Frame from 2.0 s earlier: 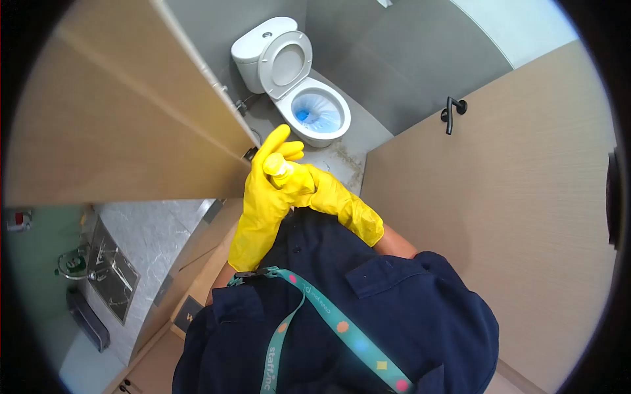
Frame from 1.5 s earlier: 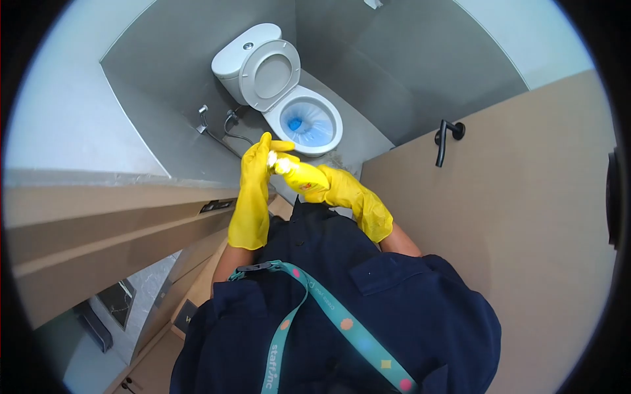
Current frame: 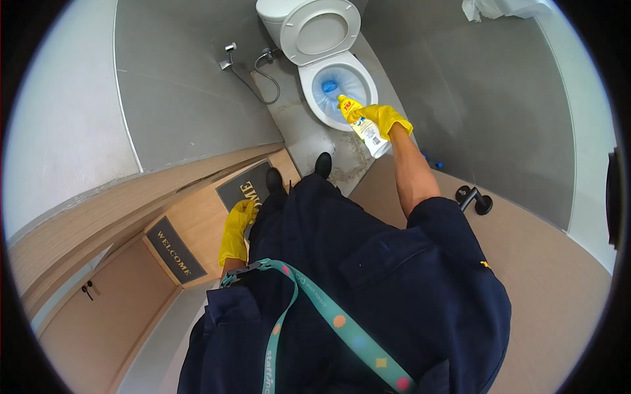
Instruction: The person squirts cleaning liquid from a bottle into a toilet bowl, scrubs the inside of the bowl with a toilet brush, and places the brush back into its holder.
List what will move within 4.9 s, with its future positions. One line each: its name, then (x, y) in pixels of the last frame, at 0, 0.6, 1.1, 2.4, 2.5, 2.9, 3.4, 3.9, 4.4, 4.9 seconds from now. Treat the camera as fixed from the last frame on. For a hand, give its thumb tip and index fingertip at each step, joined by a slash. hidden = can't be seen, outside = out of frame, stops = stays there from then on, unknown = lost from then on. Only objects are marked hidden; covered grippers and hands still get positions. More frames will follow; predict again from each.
yellow cleaning liquid bottle: (365, 128) (364, 110) (353, 118) (101, 273) (99, 239) hidden hidden hidden hidden hidden
left hand: (252, 202)/(254, 202) (252, 199)/(254, 199) (286, 155)/(280, 125) (88, 263)/(80, 251) (79, 224)/(75, 213) (118, 125)/(113, 126) (232, 146)/(228, 140) (281, 157)/(279, 153) (291, 150)/(291, 148) (297, 170)/(294, 170)
right hand: (355, 118)/(363, 121) (357, 117)/(359, 111) (345, 128)/(350, 108) (172, 263)/(162, 229) (199, 245)/(196, 214) (372, 217)/(387, 210) (399, 193)/(407, 186) (389, 176)/(391, 170) (428, 149)/(430, 147) (431, 165)/(434, 167)

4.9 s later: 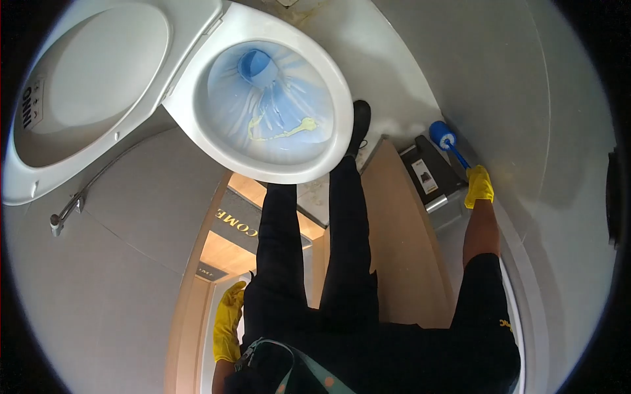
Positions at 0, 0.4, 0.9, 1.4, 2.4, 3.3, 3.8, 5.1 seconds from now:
blue toilet brush with white bristles: (459, 158) (457, 136) (480, 168) (252, 97) (270, 181) (281, 179) (251, 154) (263, 169)
right hand: (466, 170)/(471, 169) (467, 147)/(473, 149) (518, 217)/(513, 224) (259, 119)/(266, 114) (281, 205)/(279, 197) (268, 198)/(264, 184) (272, 182)/(277, 165) (284, 185)/(281, 164)

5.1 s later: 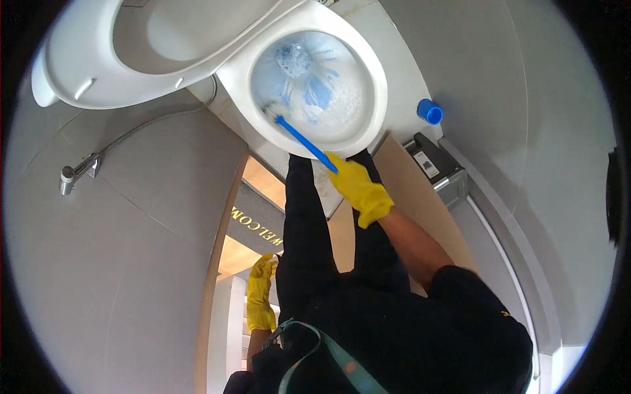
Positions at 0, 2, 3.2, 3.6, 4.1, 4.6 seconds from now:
blue toilet brush with white bristles: (306, 143) (308, 98) (321, 94) (295, 133) (323, 149) (343, 91)
left hand: (270, 264)/(270, 255) (257, 252)/(259, 244) (259, 251)/(261, 243) (262, 253)/(265, 245) (263, 249)/(265, 242) (256, 250)/(260, 243)
right hand: (327, 155)/(324, 138) (312, 149)/(304, 136) (316, 143)/(312, 129) (298, 166)/(301, 149) (292, 179)/(303, 169) (316, 152)/(320, 144)

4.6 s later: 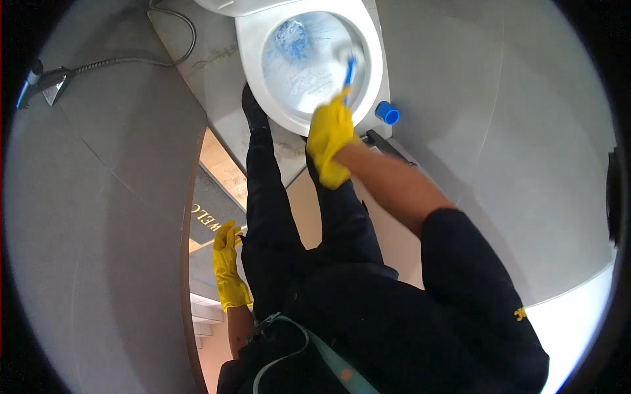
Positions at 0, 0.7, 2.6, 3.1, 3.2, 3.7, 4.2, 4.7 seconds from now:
blue toilet brush with white bristles: (349, 79) (362, 90) (297, 70) (359, 43) (339, 44) (304, 119) (313, 72) (312, 101)
right hand: (307, 129)/(312, 122) (356, 107)/(354, 115) (299, 92)/(307, 87) (327, 69)/(339, 49) (320, 72)/(329, 53) (301, 143)/(314, 132) (332, 115)/(326, 98) (323, 136)/(326, 122)

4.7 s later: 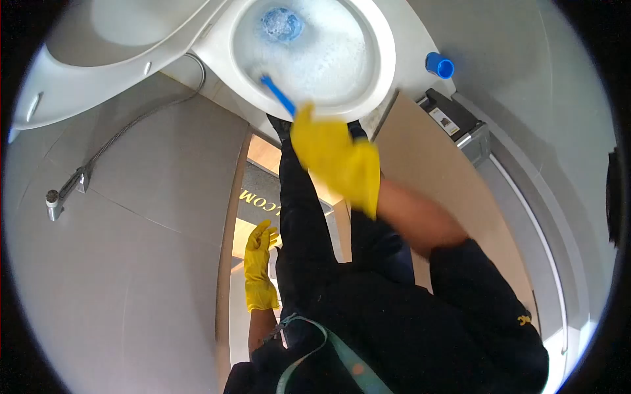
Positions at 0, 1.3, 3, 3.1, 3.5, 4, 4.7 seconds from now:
blue toilet brush with white bristles: (282, 98) (265, 57) (287, 77) (343, 123) (360, 70) (370, 69) (301, 35)
left hand: (267, 232)/(268, 223) (264, 227)/(267, 218) (259, 219)/(261, 210) (261, 220)/(263, 211) (261, 220)/(262, 211) (261, 217)/(264, 208) (256, 216)/(259, 208)
right hand: (314, 130)/(308, 114) (282, 115)/(283, 95) (311, 114)/(310, 99) (354, 152)/(357, 147) (358, 140)/(358, 114) (365, 99)/(366, 93) (334, 46)/(310, 45)

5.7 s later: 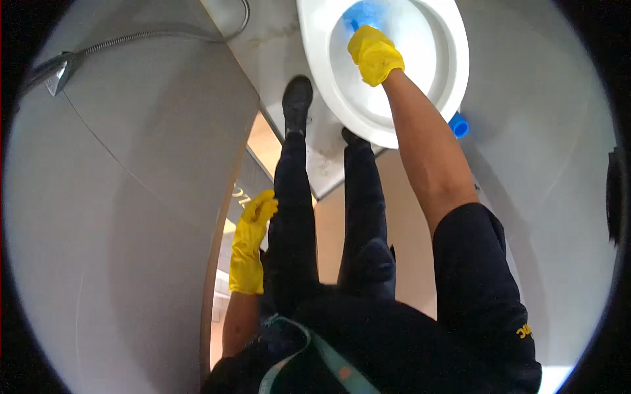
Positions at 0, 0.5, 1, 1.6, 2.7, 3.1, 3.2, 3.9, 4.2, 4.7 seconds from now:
blue toilet brush with white bristles: (355, 26) (361, 45) (379, 84) (370, 115) (390, 147) (360, 123) (358, 93) (384, 44) (440, 122) (415, 64)
right hand: (368, 66)/(366, 62) (371, 91)/(374, 78) (378, 132)/(384, 117) (373, 149)/(375, 142) (406, 178)/(408, 171) (374, 150)/(378, 141) (370, 128)/(374, 120) (373, 85)/(371, 65) (420, 157)/(424, 141) (426, 108)/(428, 98)

